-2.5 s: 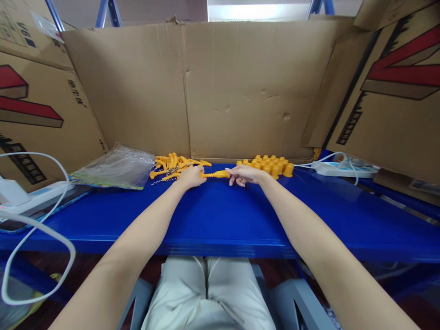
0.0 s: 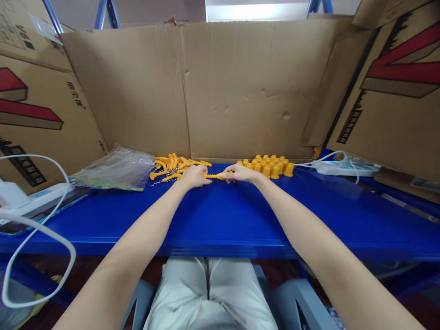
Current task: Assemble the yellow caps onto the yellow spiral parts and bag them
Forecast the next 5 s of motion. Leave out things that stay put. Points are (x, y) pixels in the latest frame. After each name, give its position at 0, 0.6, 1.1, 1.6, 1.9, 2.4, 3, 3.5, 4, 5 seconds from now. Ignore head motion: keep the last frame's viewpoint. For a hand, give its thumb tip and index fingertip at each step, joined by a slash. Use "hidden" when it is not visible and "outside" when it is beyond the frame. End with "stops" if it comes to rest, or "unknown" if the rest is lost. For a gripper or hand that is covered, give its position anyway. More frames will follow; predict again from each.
yellow T-handle corkscrew: (208, 176) (208, 174) (207, 175) (206, 174) (203, 175) (203, 176) (203, 176) (203, 176) (204, 170) (234, 164)
yellow plastic cap: (223, 176) (223, 174) (222, 174) (221, 172) (218, 173) (217, 175) (217, 176) (218, 176) (218, 168) (238, 167)
left hand: (210, 181)/(206, 178) (208, 180)/(205, 175) (208, 180)/(204, 177) (206, 180)/(203, 175) (202, 181)/(199, 177) (203, 182)/(200, 178) (202, 181)/(200, 177) (202, 181)/(200, 177) (205, 178)/(203, 167) (203, 173)/(205, 171)
right hand: (219, 177)/(222, 180) (216, 175)/(221, 181) (219, 179)/(220, 175) (219, 180)/(220, 172) (223, 180)/(222, 170) (222, 181)/(222, 174) (220, 182)/(222, 178) (219, 183)/(222, 180) (220, 170)/(222, 165) (242, 169)/(236, 167)

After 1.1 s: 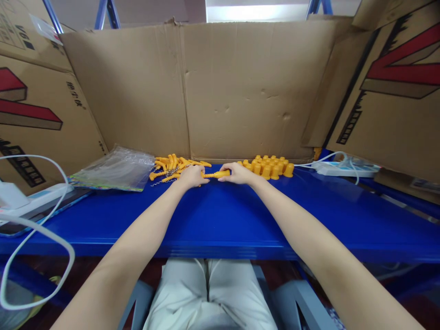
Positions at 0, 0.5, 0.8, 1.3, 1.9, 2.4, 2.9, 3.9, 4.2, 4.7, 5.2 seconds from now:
yellow T-handle corkscrew: (207, 175) (206, 174) (203, 175) (203, 176) (203, 176) (203, 177) (204, 170) (234, 164) (236, 164) stops
yellow plastic cap: (222, 174) (221, 173) (217, 173) (217, 175) (217, 176) (218, 177) (218, 168) (238, 168) (240, 168) stops
left hand: (208, 181)/(203, 178) (206, 181)/(203, 176) (202, 182)/(199, 178) (203, 182)/(200, 178) (202, 182)/(200, 178) (202, 182)/(200, 177) (205, 178)/(203, 167) (203, 173)/(205, 172) (203, 174)/(205, 173) (193, 175)/(197, 173) (190, 180)/(191, 178)
right hand: (219, 180)/(220, 175) (219, 181)/(220, 173) (223, 181)/(222, 170) (222, 182)/(222, 175) (220, 183)/(221, 179) (219, 183)/(221, 181) (220, 170)/(222, 166) (242, 170)/(236, 168) (242, 170)/(238, 169) (249, 164)/(247, 160) (247, 168)/(246, 166)

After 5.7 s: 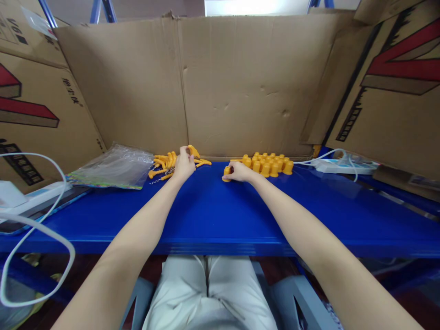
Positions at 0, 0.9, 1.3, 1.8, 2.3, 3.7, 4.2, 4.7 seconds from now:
yellow T-handle corkscrew: (193, 155) (196, 163) (196, 163) (206, 172) stops
yellow plastic cap: (228, 173) (217, 177) (218, 176) (221, 173) (222, 170) (222, 171) stops
left hand: (192, 156)/(190, 148) (196, 156)/(193, 152) (193, 153)/(193, 152) (206, 172)/(204, 160) (204, 176)/(204, 175) stops
right hand: (223, 178)/(228, 173) (219, 182)/(216, 177) (219, 181)/(216, 176) (222, 178)/(220, 173) (222, 174)/(221, 167) (225, 162)/(228, 178) (227, 158)/(227, 178) (223, 171)/(226, 174)

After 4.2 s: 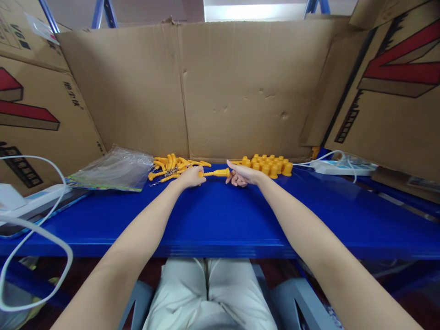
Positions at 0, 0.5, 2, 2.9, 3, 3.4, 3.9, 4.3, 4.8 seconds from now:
right hand: (227, 160)/(226, 180) (223, 173)/(226, 175) (220, 179)/(219, 177) (223, 185)/(220, 171) (224, 184)/(220, 173) (223, 182)/(220, 175) (223, 185)/(220, 171) (222, 182)/(221, 174) (222, 182)/(222, 177)

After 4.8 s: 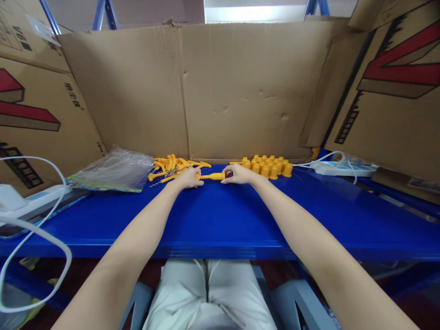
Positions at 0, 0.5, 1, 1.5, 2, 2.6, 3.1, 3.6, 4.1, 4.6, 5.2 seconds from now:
yellow T-handle corkscrew: (202, 177) (202, 177) (202, 176) (204, 168) (229, 159) (228, 165) (231, 158) (234, 162) stops
yellow plastic cap: (217, 176) (217, 178) (217, 176) (218, 167) (239, 166) (232, 170) (233, 167) (235, 168) stops
yellow plastic cap: (256, 169) (256, 169) (256, 169) hidden hidden hidden hidden hidden (255, 170) (238, 175) (221, 175)
left hand: (202, 183)/(199, 179) (201, 183)/(199, 178) (200, 182)/(200, 177) (206, 176)/(202, 157) (203, 174)/(201, 158) (203, 175)/(202, 160) (203, 175)/(203, 162) (203, 175)/(203, 163) (199, 174)/(201, 166) (191, 175)/(192, 169) (186, 163)/(185, 162)
right hand: (222, 182)/(222, 178) (221, 183)/(222, 180) (221, 183)/(222, 177) (223, 173)/(222, 163) (241, 163)/(235, 161) (235, 174)/(231, 167) (232, 170)/(232, 165) (233, 173)/(231, 168) (255, 163)/(254, 161) (235, 173)/(235, 169) (219, 180)/(220, 178)

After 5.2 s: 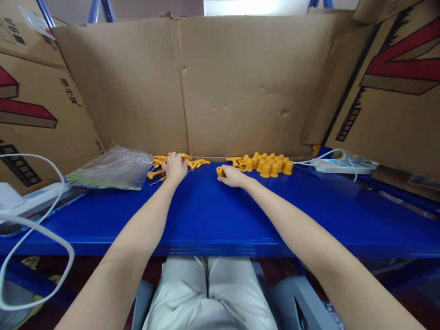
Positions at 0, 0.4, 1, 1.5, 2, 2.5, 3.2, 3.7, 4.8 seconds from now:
yellow T-handle corkscrew: (180, 159) (194, 157) (195, 160) (208, 170) (206, 172) stops
left hand: (186, 160)/(184, 159) (195, 152)/(191, 153) (196, 155)/(188, 153) (205, 178)/(207, 162) (203, 176)/(203, 173) stops
right hand: (219, 178)/(220, 175) (221, 179)/(217, 176) (217, 179)/(215, 175) (224, 175)/(221, 171) (223, 175)/(220, 164) (224, 162)/(229, 178) (224, 161)/(227, 179) (226, 159)/(227, 180) (222, 182)/(219, 167)

